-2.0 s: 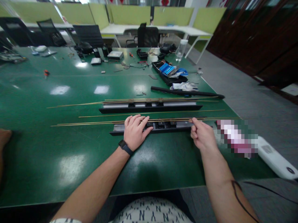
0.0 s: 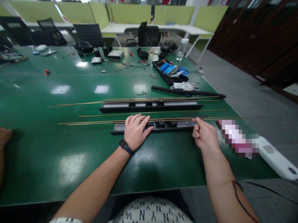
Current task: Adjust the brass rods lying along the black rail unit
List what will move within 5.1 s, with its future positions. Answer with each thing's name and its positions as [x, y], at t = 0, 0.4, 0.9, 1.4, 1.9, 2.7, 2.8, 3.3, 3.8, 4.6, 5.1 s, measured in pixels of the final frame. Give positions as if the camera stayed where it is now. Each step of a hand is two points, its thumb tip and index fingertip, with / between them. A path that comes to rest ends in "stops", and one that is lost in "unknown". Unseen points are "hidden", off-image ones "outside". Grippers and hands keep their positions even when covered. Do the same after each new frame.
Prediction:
long thin brass rod: [162, 121] [165, 121] [170, 121] [175, 120] [175, 120] [183, 120] [183, 120] [185, 120] [186, 120] [191, 120] [195, 120]

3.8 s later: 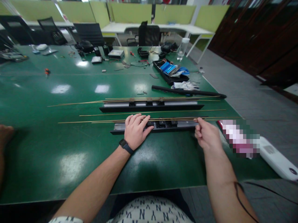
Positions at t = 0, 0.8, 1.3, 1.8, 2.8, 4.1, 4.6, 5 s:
long thin brass rod: [187, 120] [191, 120] [195, 120] [185, 119] [165, 120] [146, 121] [140, 121] [136, 121]
right hand: [197, 116]/[196, 120] [197, 117]/[196, 120] [201, 118]/[199, 119] [198, 116]/[198, 120] [191, 117]/[191, 121] [189, 117]/[188, 120] stops

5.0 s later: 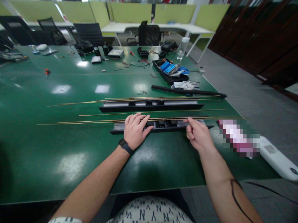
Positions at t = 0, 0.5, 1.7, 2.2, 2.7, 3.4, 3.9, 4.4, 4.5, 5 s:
long thin brass rod: [136, 121] [132, 121] [128, 121] [127, 121] [125, 122] [119, 121] stops

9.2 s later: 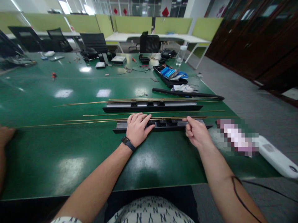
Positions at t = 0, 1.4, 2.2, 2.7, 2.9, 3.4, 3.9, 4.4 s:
right hand: [186, 116]/[184, 119] [186, 116]/[185, 120] [189, 115]/[188, 120] stops

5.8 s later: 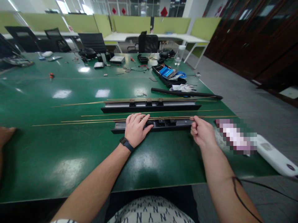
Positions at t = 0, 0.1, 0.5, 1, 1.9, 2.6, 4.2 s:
long thin brass rod: [133, 120] [132, 121] [133, 120] [135, 120] [140, 120] [143, 120] [142, 119]

